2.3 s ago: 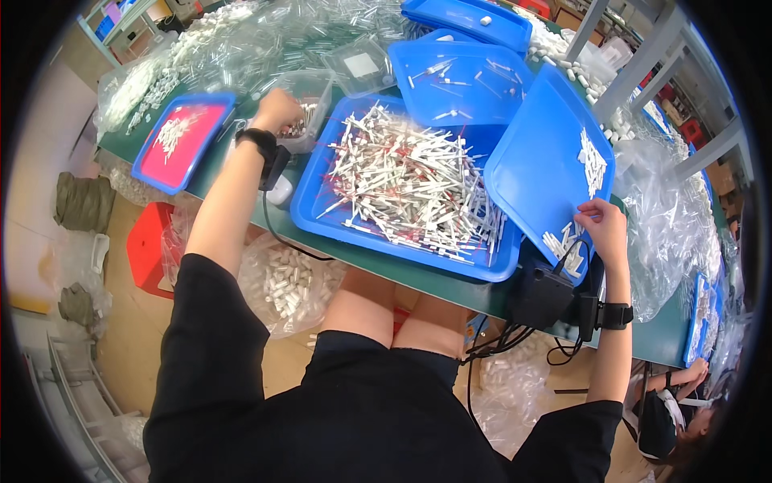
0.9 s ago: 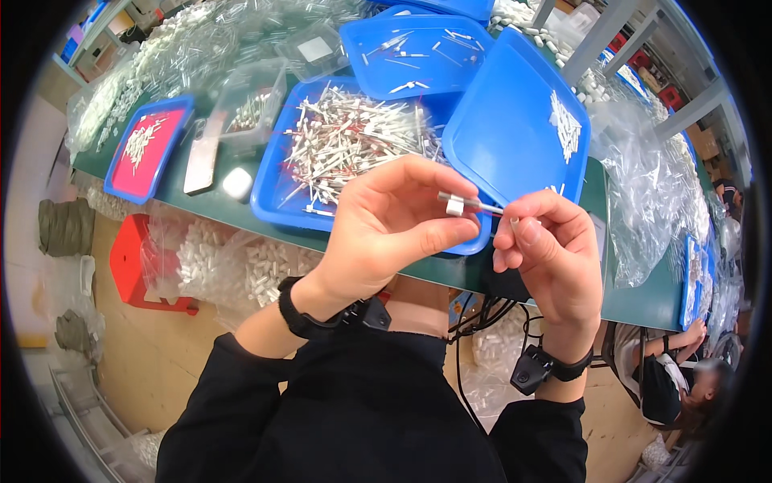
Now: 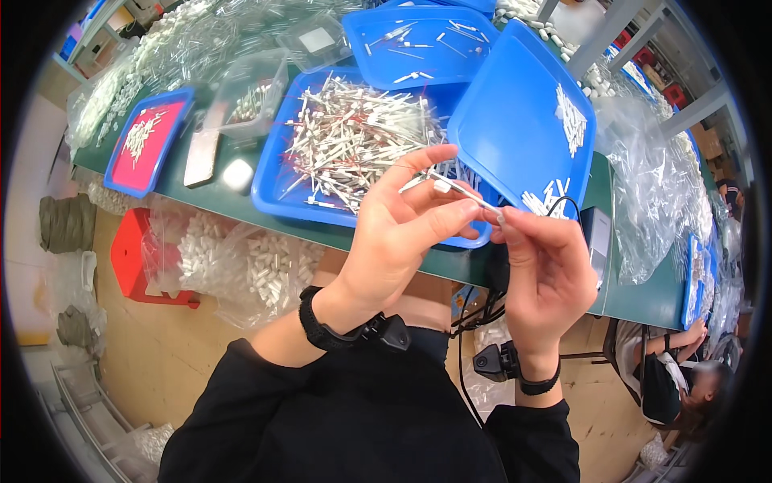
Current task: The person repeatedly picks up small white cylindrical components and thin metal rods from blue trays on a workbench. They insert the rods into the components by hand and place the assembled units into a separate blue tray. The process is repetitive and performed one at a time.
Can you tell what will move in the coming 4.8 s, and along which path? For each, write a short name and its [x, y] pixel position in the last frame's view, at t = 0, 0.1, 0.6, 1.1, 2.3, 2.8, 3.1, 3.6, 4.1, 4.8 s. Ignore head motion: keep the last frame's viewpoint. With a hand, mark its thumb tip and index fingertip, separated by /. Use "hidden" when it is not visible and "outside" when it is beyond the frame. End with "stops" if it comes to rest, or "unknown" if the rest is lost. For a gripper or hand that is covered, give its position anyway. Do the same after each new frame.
thin metal rod with white collar: [449, 186] [453, 183] [450, 189] [454, 191] [476, 230] [478, 243] [473, 247] [472, 248] [450, 206] [437, 196]
small white plastic tube: [501, 217] [500, 219] [505, 218] [514, 215] [503, 242] hidden hidden hidden hidden [522, 252]
left hand: [462, 205]/[454, 151] [460, 206]/[455, 155] [456, 220]/[447, 157] [442, 219]/[441, 159] [469, 244]/[451, 211] [474, 268]/[447, 230] [461, 260]/[456, 235] [469, 262]/[447, 234] [437, 225]/[426, 191] [408, 197]/[414, 148]
right hand: [510, 225]/[511, 216] [507, 226]/[508, 219] [507, 229]/[512, 217] [516, 224]/[521, 212] [501, 257]/[499, 222] [492, 249]/[500, 240] [490, 252]/[500, 243] [484, 253]/[493, 244] [491, 242]/[484, 227] [522, 255]/[524, 232]

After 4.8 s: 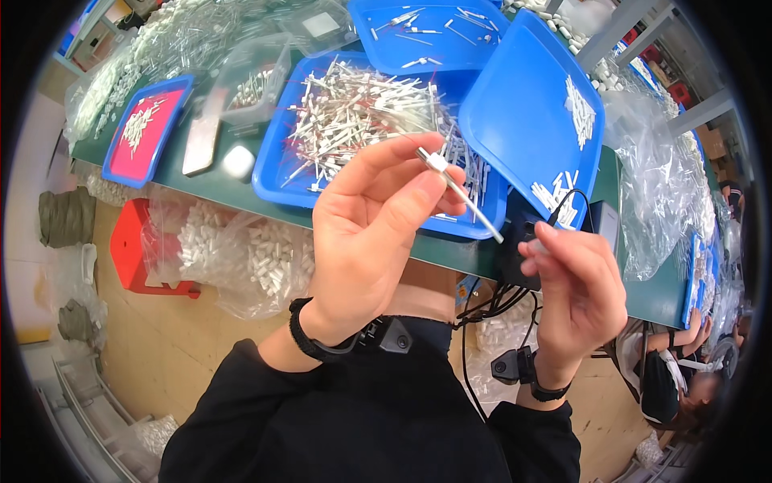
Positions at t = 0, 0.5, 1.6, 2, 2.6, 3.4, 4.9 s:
thin metal rod with white collar: [454, 185] [464, 192] [466, 255] [468, 261] [452, 241] hidden hidden
small white plastic tube: [538, 245] [526, 242] [482, 256] [502, 266] [465, 241] hidden hidden
left hand: [423, 185]/[429, 133] [430, 198]/[433, 142] [436, 257]/[445, 244] [433, 255]/[442, 249] [427, 244]/[436, 233] [242, 78]/[240, 76] [388, 149]/[411, 140]
right hand: [537, 249]/[542, 225] [524, 254]/[518, 226] [487, 250]/[499, 246] [471, 268]/[484, 235] [467, 240]/[465, 234] [425, 90]/[431, 79] [589, 180]/[586, 162]

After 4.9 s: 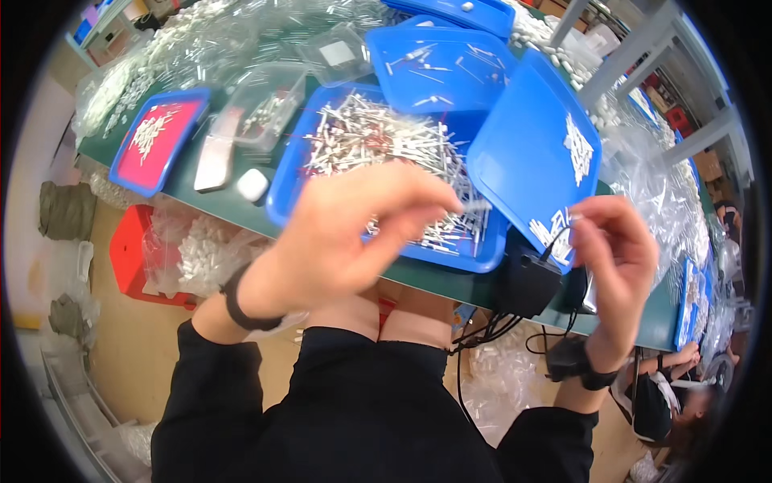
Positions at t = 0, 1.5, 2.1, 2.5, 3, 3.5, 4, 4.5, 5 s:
thin metal rod with white collar: [468, 206] [469, 254] [465, 258] hidden hidden hidden hidden hidden hidden
small white plastic tube: [574, 219] [485, 257] [480, 264] hidden hidden hidden hidden hidden hidden
thin metal rod with white collar: hidden hidden hidden hidden hidden [370, 122] [506, 232] [510, 236] [484, 239]
small white plastic tube: hidden hidden hidden hidden hidden [596, 188] [543, 228] [545, 239] [517, 244]
left hand: [409, 194]/[429, 187] [444, 252]/[473, 237] [427, 241]/[449, 232] [281, 97]/[273, 87] [262, 101]/[259, 104] [347, 136]/[372, 129] [459, 233]/[485, 221] [459, 232]/[482, 221] [460, 244]/[477, 226]
right hand: [581, 221]/[579, 205] [486, 259]/[497, 251] [464, 259]/[479, 224] [577, 211]/[582, 202] [561, 220]/[564, 217] [599, 192]/[599, 187] [543, 235]/[533, 215] [549, 244]/[541, 230] [525, 247]/[529, 241]

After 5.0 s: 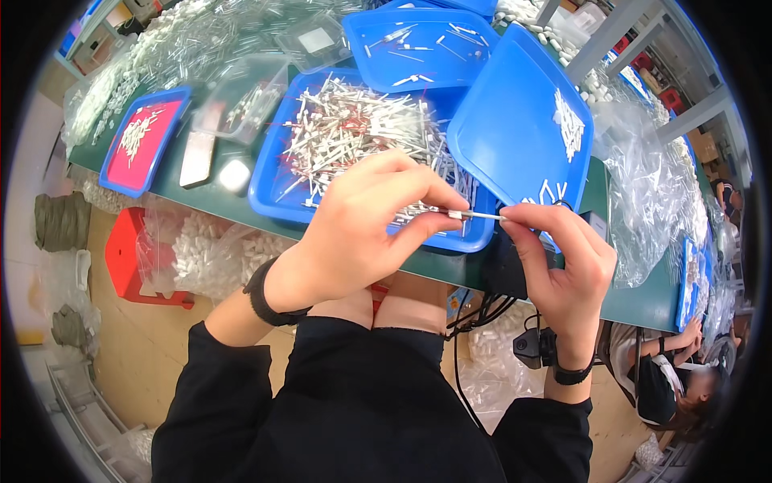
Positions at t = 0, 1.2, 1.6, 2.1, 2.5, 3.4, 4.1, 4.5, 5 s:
thin metal rod with white collar: [467, 215] [423, 161] hidden hidden hidden hidden hidden hidden hidden
thin metal rod with white collar: hidden hidden hidden hidden hidden [500, 214] [473, 219] [474, 242] hidden
small white plastic tube: hidden hidden hidden hidden [572, 175] [535, 213] [502, 225] hidden hidden
left hand: [441, 222]/[458, 201] [391, 159]/[410, 150] [248, 102]/[241, 103] [252, 104]/[245, 102] [251, 108]/[247, 100] [438, 220]/[479, 198] [435, 216]/[452, 202] [446, 230]/[459, 223] [253, 78]/[244, 70]
right hand: [513, 222]/[516, 215] [489, 208]/[504, 161] [559, 212]/[565, 204] [558, 193]/[561, 184] [574, 176]/[574, 173] [535, 221]/[530, 195] [511, 225]/[518, 218] [486, 246]/[494, 219] [581, 191]/[586, 190]

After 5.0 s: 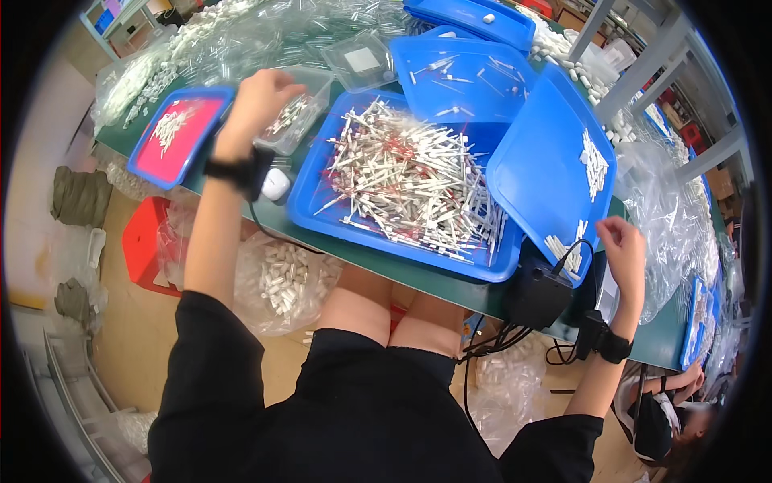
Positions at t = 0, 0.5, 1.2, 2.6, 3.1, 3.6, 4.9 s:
thin metal rod with white collar: hidden hidden [306, 52] [505, 276] [494, 278] hidden hidden
small white plastic tube: hidden hidden [578, 231] [529, 279] [507, 282] hidden hidden
left hand: [302, 90]/[292, 81] [292, 118]/[288, 116] [305, 64]/[308, 64] [477, 274]/[502, 262] [475, 279]/[484, 271] [300, 99]/[296, 95] [435, 190]/[454, 176]
right hand: [600, 230]/[605, 229] [574, 239]/[580, 233] [580, 231]/[587, 228] [534, 285]/[543, 275] [499, 285]/[514, 245] [591, 216]/[596, 204] [586, 220]/[589, 218]

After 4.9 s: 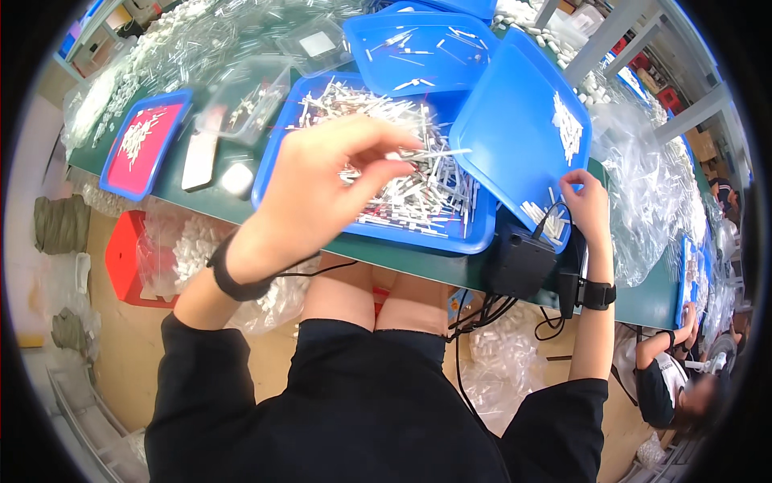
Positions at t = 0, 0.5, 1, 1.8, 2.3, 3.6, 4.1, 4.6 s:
thin metal rod with white collar: [437, 153] [485, 211] [486, 229] [470, 246] hidden hidden hidden hidden
small white plastic tube: [563, 185] [529, 215] [508, 229] hidden hidden hidden hidden hidden
left hand: [392, 163]/[411, 146] [433, 219]/[443, 201] [449, 235]/[471, 214] [437, 236]/[463, 228] [282, 77]/[280, 62] [252, 112]/[244, 111] [243, 96]/[244, 96] [249, 61]/[256, 47]
right hand: [564, 183]/[568, 180] [538, 224]/[533, 207] [505, 228]/[509, 206] [491, 248]/[495, 224] [583, 193]/[587, 189] [587, 226]/[589, 221] [553, 256]/[575, 242] [571, 244]/[574, 239]

